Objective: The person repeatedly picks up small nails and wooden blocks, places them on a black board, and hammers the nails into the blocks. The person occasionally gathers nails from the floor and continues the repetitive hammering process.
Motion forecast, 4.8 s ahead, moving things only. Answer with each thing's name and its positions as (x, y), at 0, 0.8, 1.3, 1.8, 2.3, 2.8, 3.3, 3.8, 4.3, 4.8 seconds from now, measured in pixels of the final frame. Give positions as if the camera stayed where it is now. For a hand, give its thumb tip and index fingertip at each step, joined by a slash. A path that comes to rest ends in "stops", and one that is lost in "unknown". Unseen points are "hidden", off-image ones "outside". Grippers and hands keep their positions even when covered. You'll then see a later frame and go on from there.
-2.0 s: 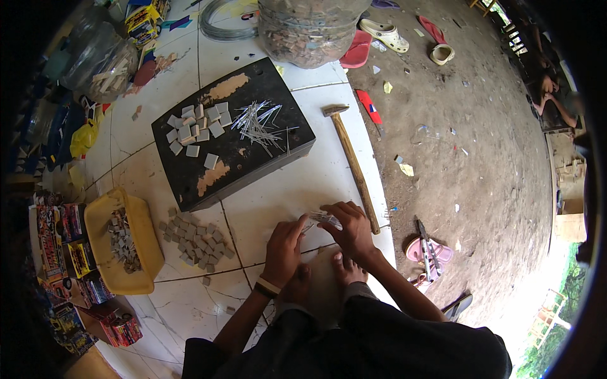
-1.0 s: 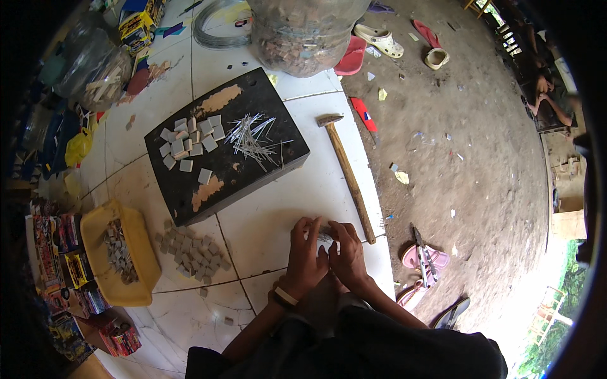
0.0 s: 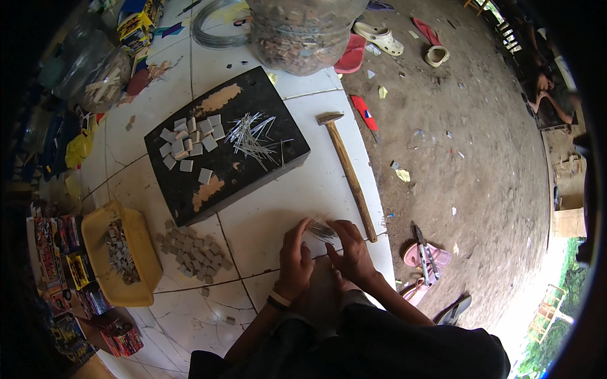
bunch of thin nails: (321, 230) (318, 235) (311, 225) (323, 196) (243, 126) (247, 139) stops
small pinch of thin nails: hidden hidden hidden (320, 225) (327, 226) (343, 227) (254, 118) hidden hidden hidden
small grey wooden block: (205, 175) (205, 175) (205, 175) (205, 175) (205, 175) (205, 175) (209, 173) (212, 170) (219, 172) (216, 174)
thin metal nail: hidden hidden hidden hidden hidden hidden hidden hidden (283, 156) (271, 148)
left hand: (304, 248)/(306, 218) (311, 241)/(311, 216) (306, 230)/(309, 202) (285, 227)/(288, 209) (320, 236)/(321, 223) (331, 235)/(326, 231) (250, 137)/(255, 119) (218, 176)/(211, 162) (227, 178)/(216, 163) (217, 188)/(199, 170)
right hand: (328, 247)/(331, 220) (331, 243)/(323, 227) (327, 234)/(324, 226) (325, 207)/(328, 195) (267, 128)/(270, 114) (273, 112)/(273, 104) (330, 144)/(323, 140) (302, 161)/(290, 151) (292, 157)/(288, 150) (274, 133)/(268, 131)

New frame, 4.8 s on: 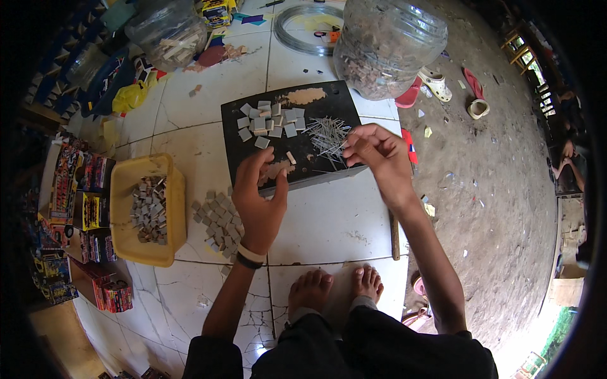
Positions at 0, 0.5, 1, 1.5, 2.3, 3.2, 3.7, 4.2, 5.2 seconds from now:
wooden-handled hammer: (393, 199) (393, 199) (393, 199) (393, 199) (391, 194) (419, 157) (344, 178) (342, 171) (345, 180)
thin metal nail: (344, 152) (311, 190) (309, 199) (307, 199) (290, 151) (292, 151) stops
left hand: (282, 172)/(273, 151) (306, 197)/(305, 184) (303, 199)/(305, 191) (298, 197)/(303, 191) (285, 148)/(283, 143) (288, 149)/(287, 147) (286, 150)/(287, 145) (288, 153)/(290, 148) (290, 152)/(292, 146)
right hand: (351, 140)/(345, 137) (315, 185)/(315, 182) (311, 193)/(317, 192) (311, 196)/(314, 194) (387, 212)/(398, 197) (410, 201)/(420, 168) (383, 238)/(369, 195) stops

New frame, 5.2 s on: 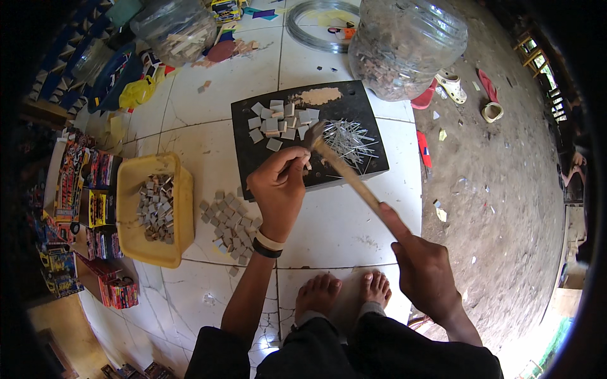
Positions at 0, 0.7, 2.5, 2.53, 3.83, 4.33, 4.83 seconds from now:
wooden-handled hammer: (359, 187) (394, 205) hidden hidden (396, 204) (396, 201) (376, 176)
thin metal nail: hidden hidden (336, 189) (336, 190) (308, 145) (314, 149) (315, 151)
left hand: (303, 155)/(305, 149) (267, 156)/(252, 144) (331, 200)/(330, 183) (331, 200)/(331, 183) (304, 144)/(303, 140) (307, 151)/(308, 143) (308, 154)/(310, 145)
right hand: (399, 249)/(387, 205) (391, 212)/(399, 186) (351, 185)/(347, 172) (350, 185)/(347, 174) (406, 179)/(402, 173) (393, 208)/(404, 194) (402, 230)/(402, 190)

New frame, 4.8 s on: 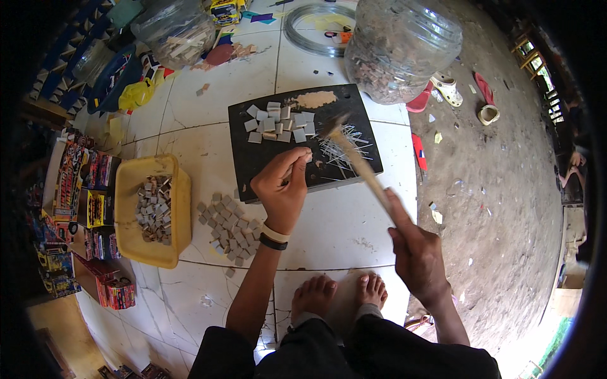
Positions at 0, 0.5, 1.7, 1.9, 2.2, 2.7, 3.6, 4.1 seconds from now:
wooden-handled hammer: (370, 178) (365, 181) (392, 225) stops
small grey wooden block: (255, 137) (255, 137) (255, 137) (255, 137) (256, 145) (315, 162) stops
thin metal nail: hidden hidden (332, 177) (332, 177) (332, 177) (337, 176) (334, 164) (315, 150)
left hand: (304, 156)/(305, 148) (304, 158)/(305, 150) (197, 171)/(190, 155) (260, 144)/(250, 125) (258, 151)/(257, 134) (312, 166)/(318, 144) (312, 173)/(318, 159) (311, 146)/(310, 137)
right hand: (396, 231)/(396, 191) (389, 246)/(382, 209) (387, 229)/(397, 207) (383, 213)/(387, 194) (350, 186)/(349, 175) (353, 181)/(353, 176) (339, 176)/(347, 157) (322, 167)/(321, 157)

